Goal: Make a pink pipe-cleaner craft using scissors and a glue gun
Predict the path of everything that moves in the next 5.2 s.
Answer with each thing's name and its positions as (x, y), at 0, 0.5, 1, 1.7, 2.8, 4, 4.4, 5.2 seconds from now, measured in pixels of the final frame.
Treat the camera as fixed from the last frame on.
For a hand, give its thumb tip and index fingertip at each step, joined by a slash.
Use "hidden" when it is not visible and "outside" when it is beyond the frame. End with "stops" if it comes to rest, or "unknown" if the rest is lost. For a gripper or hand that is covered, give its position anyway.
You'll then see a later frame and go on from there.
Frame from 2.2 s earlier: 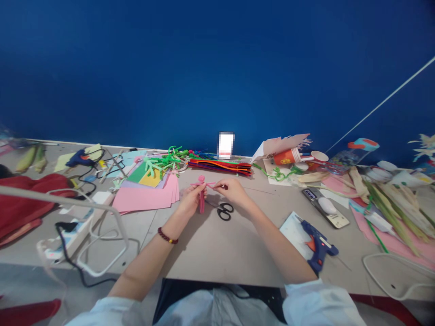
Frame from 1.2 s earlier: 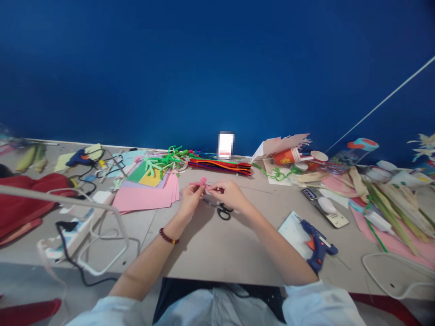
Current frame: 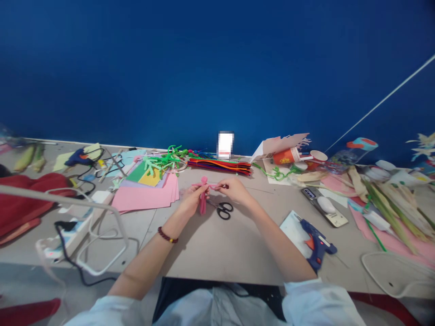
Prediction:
left hand: (210, 185)/(208, 187) (212, 188)/(209, 191) (209, 184)/(207, 188) (208, 184)/(207, 186) (207, 184)/(205, 186) (215, 195)/(215, 195) (210, 188)/(208, 191) (206, 183)/(206, 184)

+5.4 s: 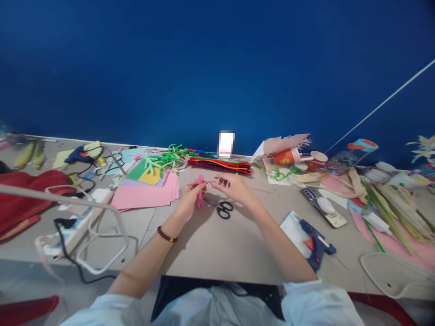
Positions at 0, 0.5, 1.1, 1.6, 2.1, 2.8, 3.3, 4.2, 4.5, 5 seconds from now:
pink pipe-cleaner figure: (200, 189) (204, 193) (211, 194) (212, 197) (210, 200) (208, 198) (212, 199) (215, 197) (217, 209) (212, 201)
left hand: (206, 183)/(206, 184) (209, 185)/(209, 186) (210, 185)/(209, 184) (211, 185)/(209, 186) (213, 190)/(212, 192) (211, 187)/(211, 189) (211, 187)/(211, 188) (214, 187)/(214, 190) (220, 199)/(218, 202) (210, 188)/(210, 191)
right hand: (214, 185)/(213, 180) (211, 186)/(209, 187) (215, 184)/(212, 183) (216, 186)/(214, 185) (216, 188)/(216, 189) (214, 187)/(210, 188) (220, 184)/(216, 185) (221, 187)/(217, 189) (219, 190)/(219, 191) (215, 191)/(215, 195)

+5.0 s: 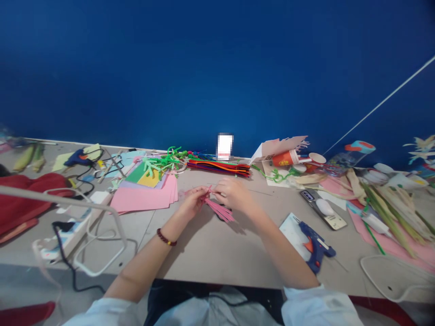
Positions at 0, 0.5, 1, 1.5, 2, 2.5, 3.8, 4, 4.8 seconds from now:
left hand: (209, 190)/(209, 194) (210, 188)/(210, 195) (213, 195)/(212, 202) (214, 194)/(212, 200) (212, 195)/(211, 201) (211, 191)/(211, 196) (209, 191)/(208, 197) (211, 192)/(212, 197) (209, 187)/(211, 188)
right hand: (214, 193)/(214, 197) (218, 190)/(215, 193) (217, 189)/(217, 192) (210, 196)/(210, 196) (216, 189)/(216, 192) (211, 192)/(212, 192) (215, 188)/(215, 188) (216, 186)/(217, 187) (231, 175)/(228, 162)

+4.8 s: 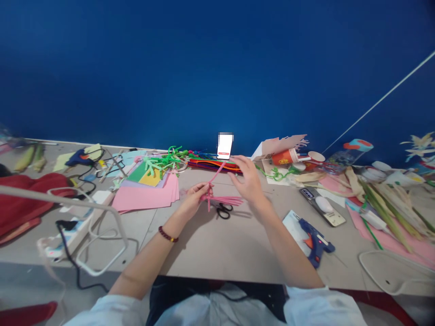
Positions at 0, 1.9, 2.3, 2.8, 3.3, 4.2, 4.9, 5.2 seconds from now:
pink pipe-cleaner figure: (212, 197) (215, 201) (217, 204) (217, 205) (217, 206) (218, 206) (216, 211) (214, 215)
black-handled scissors: (221, 209) (225, 196) (224, 197) (224, 197) (226, 198) (229, 200) stops
left hand: (210, 185)/(213, 187) (214, 191)/(214, 188) (218, 194)/(217, 191) (218, 195)/(217, 193) (218, 195)/(217, 193) (218, 193)/(215, 189) (224, 200)/(221, 192) (222, 202)/(223, 197)
right hand: (232, 173)/(230, 161) (225, 207)/(227, 202) (223, 208)/(228, 203) (226, 210)/(229, 207) (227, 210)/(232, 209) (231, 207)/(233, 203) (224, 198)/(225, 200) (224, 200)/(224, 203)

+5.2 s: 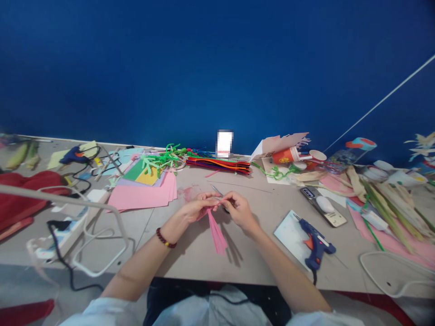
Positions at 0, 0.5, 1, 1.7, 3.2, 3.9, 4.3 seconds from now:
pink pipe-cleaner figure: (212, 216) (214, 212) (215, 212) (216, 214) (218, 209) (221, 206) (221, 204)
left hand: (221, 202)/(221, 196) (220, 198)/(219, 195) (220, 199)/(218, 195) (221, 201)/(221, 198) (219, 197)/(217, 198) (218, 194)/(220, 197) (221, 198)/(220, 196)

